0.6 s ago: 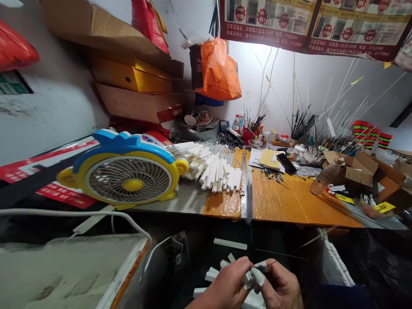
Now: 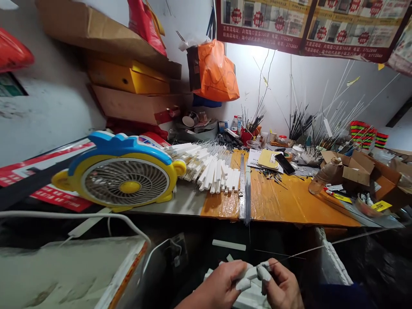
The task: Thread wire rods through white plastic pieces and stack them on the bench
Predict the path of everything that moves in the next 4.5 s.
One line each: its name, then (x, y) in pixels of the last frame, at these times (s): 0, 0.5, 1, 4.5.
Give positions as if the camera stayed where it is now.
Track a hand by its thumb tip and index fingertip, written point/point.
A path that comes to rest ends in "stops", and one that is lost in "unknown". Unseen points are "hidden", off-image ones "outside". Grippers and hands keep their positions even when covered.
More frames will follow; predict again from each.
white plastic piece: (250, 274) (245, 272) (250, 272) (259, 284)
thin wire rod: (325, 245) (319, 259) (306, 260) (340, 241)
left hand: (248, 283)/(245, 291) (246, 282)/(238, 291) (243, 279)/(242, 287) (257, 290)/(258, 296)
right hand: (262, 266)/(263, 278) (266, 264)/(264, 273) (258, 269)/(256, 278) (273, 275)/(271, 284)

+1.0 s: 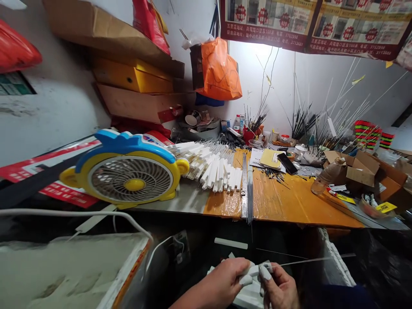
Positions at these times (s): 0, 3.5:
white plastic piece: (252, 271) (261, 283)
thin wire rod: (309, 260) (344, 242)
left hand: (245, 278)/(244, 285) (259, 289)/(260, 295)
right hand: (260, 268)/(258, 277) (275, 275)/(273, 283)

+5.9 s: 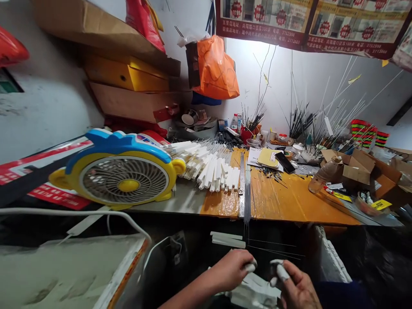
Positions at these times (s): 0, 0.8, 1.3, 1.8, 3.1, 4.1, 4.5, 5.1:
white plastic piece: (249, 267) (260, 277) (255, 281) (256, 287) (238, 240) (231, 233) stops
thin wire rod: hidden (361, 266) hidden hidden (275, 241) stops
white plastic piece: hidden hidden hidden hidden hidden (265, 275) (266, 265) (255, 279)
left hand: (249, 271)/(257, 273) (251, 284)/(256, 282) (247, 284)/(252, 277) (248, 294)/(253, 291) (227, 244)/(237, 244) (258, 276)/(262, 275) (259, 271)/(267, 263) (246, 283)/(255, 274)
right hand: (273, 267)/(268, 277) (290, 273)/(290, 269) unknown

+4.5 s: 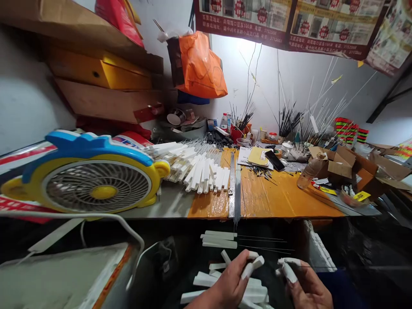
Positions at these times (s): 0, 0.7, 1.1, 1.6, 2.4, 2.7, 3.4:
white plastic piece: (256, 264) (243, 279) (242, 277) (240, 282) (216, 233) stops
thin wire rod: hidden hidden (346, 243) (303, 252) (261, 238) stops
thin wire rod: hidden hidden hidden hidden (243, 196) (247, 212) (338, 238)
left hand: (250, 270)/(258, 261) (235, 284)/(245, 273) (236, 284)/(244, 281) (237, 282)/(238, 289) (221, 242)/(231, 242) (223, 247)/(229, 249) (245, 301)/(251, 295)

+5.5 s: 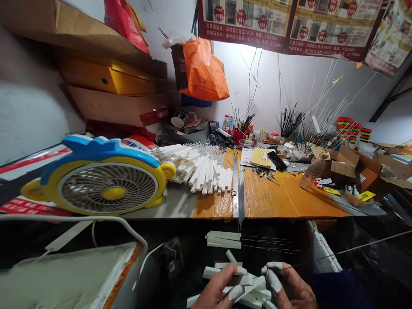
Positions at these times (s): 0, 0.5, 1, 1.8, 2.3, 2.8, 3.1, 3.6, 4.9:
white plastic piece: (245, 281) (243, 280) (247, 284) (236, 262) (229, 248) (220, 248) stops
thin wire rod: hidden hidden (303, 230) (277, 244) (265, 249) stops
thin wire rod: hidden hidden hidden hidden (240, 219) (247, 236) (318, 204) (340, 231) hidden
left hand: (242, 287)/(245, 283) (241, 289)/(245, 283) (244, 290)/(247, 289) (231, 267)/(237, 268) (227, 249)/(231, 251) (248, 266)/(250, 272) (244, 278)/(247, 269) (242, 296)/(242, 290) (241, 307)/(244, 283)

